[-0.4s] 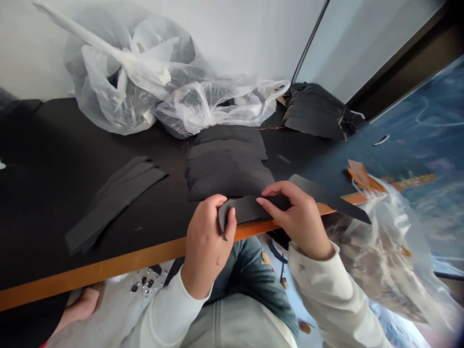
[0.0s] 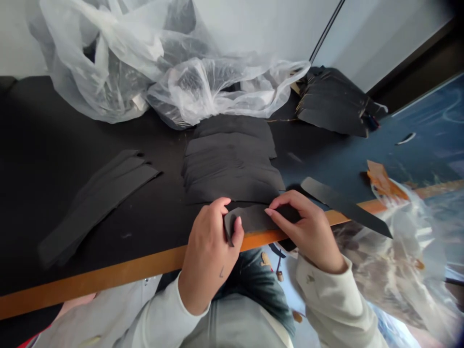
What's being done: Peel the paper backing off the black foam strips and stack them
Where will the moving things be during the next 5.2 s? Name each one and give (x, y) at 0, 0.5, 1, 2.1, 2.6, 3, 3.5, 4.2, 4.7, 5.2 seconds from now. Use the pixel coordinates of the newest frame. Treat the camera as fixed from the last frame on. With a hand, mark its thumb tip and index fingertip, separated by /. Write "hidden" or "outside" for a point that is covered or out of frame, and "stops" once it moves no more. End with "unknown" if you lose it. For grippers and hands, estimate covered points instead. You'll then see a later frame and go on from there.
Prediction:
black foam strip: (248, 218) (247, 217) (248, 217) (241, 218) (232, 222) (230, 223) (227, 228) (228, 225) (228, 227) (237, 225)
right hand: (267, 207)/(271, 211) (267, 206)/(271, 210) (266, 206)/(270, 210) (251, 219)/(268, 210) (255, 216)/(269, 210) stops

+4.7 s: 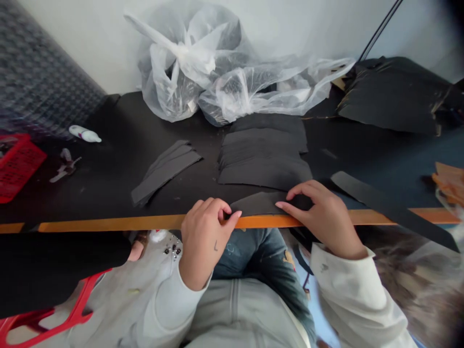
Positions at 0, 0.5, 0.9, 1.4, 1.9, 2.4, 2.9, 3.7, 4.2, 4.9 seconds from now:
black foam strip: (252, 204) (260, 201) (255, 203) (255, 204) (254, 206) (280, 204) (286, 204) (288, 208) (272, 202) (182, 157)
black foam strip: (392, 209) (392, 209) (392, 209) (392, 209) (392, 209) (392, 209) (392, 209) (392, 209) (392, 209) (371, 196)
left hand: (236, 212)/(228, 219) (242, 205)/(240, 214) (233, 206)/(227, 217) (230, 209)/(224, 219) (226, 212)/(224, 217) (272, 245)/(284, 208) (269, 247)/(289, 212) (268, 242)/(292, 213) (259, 229)/(277, 215) (165, 181)/(179, 165)
right hand: (279, 200)/(288, 200) (279, 199)/(288, 202) (279, 199)/(288, 202) (278, 201)/(289, 202) (278, 202)/(289, 202) (293, 196)/(300, 192) (311, 196)/(318, 209) (346, 211)/(362, 210) (276, 228)/(282, 200) (362, 219)/(375, 191)

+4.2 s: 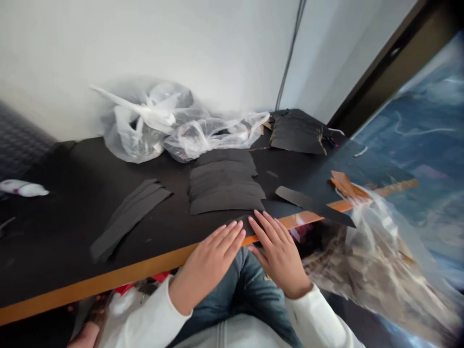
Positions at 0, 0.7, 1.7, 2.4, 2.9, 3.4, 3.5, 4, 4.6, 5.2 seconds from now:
black foam strip: (241, 222) (152, 196) (140, 209) stops
black foam strip: (314, 205) (304, 202) (243, 234) (244, 233) (285, 229) (227, 338) (216, 342) (199, 272) (203, 235) (225, 206)
tan paper backing: hidden hidden hidden hidden (222, 243) (247, 262) (296, 306) (271, 269) hidden hidden
left hand: (233, 250)/(245, 232) (134, 224)/(149, 205) (222, 242)/(219, 264) (224, 258)/(228, 275) (175, 248)/(175, 269) (241, 307)/(224, 289) (235, 314)/(215, 295) (193, 263)/(164, 262) (201, 237)/(185, 235) (214, 213)/(201, 201)
right hand: (248, 246)/(247, 218) (303, 220)/(303, 197) (271, 237)/(257, 226) (228, 264)/(238, 278) (329, 216)/(313, 216) outside outside (283, 257)/(280, 277) (404, 215)/(392, 216) (241, 203)/(249, 190)

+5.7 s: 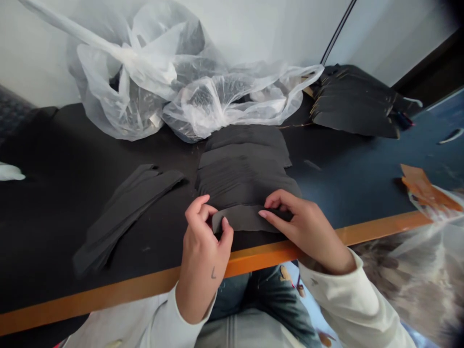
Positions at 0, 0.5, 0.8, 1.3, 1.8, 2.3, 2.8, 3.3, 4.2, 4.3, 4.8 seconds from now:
black foam strip: (243, 217) (242, 217) (242, 216) (236, 224) (244, 243) (250, 243) (261, 236) (241, 239) stops
left hand: (222, 221)/(210, 199) (223, 220)/(210, 198) (224, 221)/(213, 200) (209, 227)/(198, 207) (226, 249)/(221, 227) (238, 251)/(250, 254) (292, 295)/(294, 328) (217, 243)/(199, 226) (212, 243)/(198, 220) (212, 243)/(198, 220) (217, 249)/(220, 237)
right hand: (263, 210)/(267, 209) (263, 208)/(266, 207) (262, 205)/(269, 207) (260, 213)/(271, 213) (257, 232)/(268, 222) (259, 230)/(269, 222) (266, 229)/(268, 224) (260, 227)/(268, 221) stops

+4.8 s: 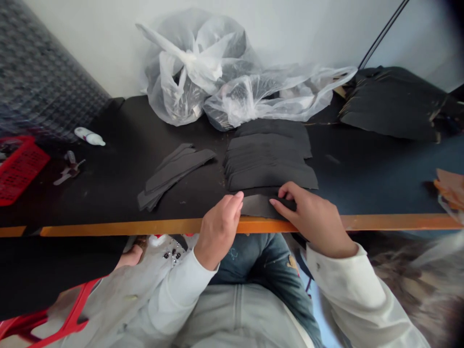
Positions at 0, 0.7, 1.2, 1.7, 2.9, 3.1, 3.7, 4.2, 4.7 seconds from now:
black foam strip: (255, 205) (253, 206) (247, 206) (254, 213) (249, 230) (248, 223) (246, 217) (245, 218) (264, 213)
left hand: (238, 206)/(242, 195) (233, 202)/(225, 183) (222, 196)/(220, 190) (235, 205)/(238, 201) (249, 193)/(255, 192) (236, 233)/(244, 219) (230, 242)/(244, 228) (244, 253)/(246, 229) (263, 270)/(261, 222)
right hand: (274, 201)/(283, 199) (274, 200)/(282, 199) (273, 201)/(283, 199) (269, 214)/(274, 204) (254, 214)/(257, 214) (253, 209)/(256, 203) (253, 207)/(257, 201) (253, 207)/(256, 202) (282, 196)/(293, 198)

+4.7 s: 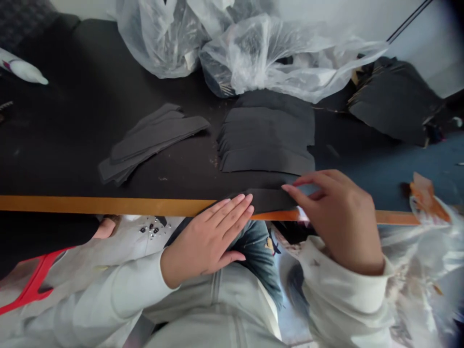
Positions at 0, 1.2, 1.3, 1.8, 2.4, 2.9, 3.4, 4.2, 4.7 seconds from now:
black foam strip: (257, 200) (258, 201) (259, 200) (276, 199) (271, 200) (269, 210) (234, 207) (156, 124) (147, 140)
left hand: (248, 257)/(253, 209) (257, 250)/(255, 207) (263, 249)/(260, 204) (266, 261)/(274, 206) unknown
right hand: (282, 183)/(291, 187) (276, 193)/(287, 184) (276, 193)/(287, 183) (310, 185)/(311, 200) (288, 193)/(294, 205) (269, 217)/(277, 190) (248, 225)/(260, 192) (256, 223)/(276, 200) (267, 202)/(272, 172)

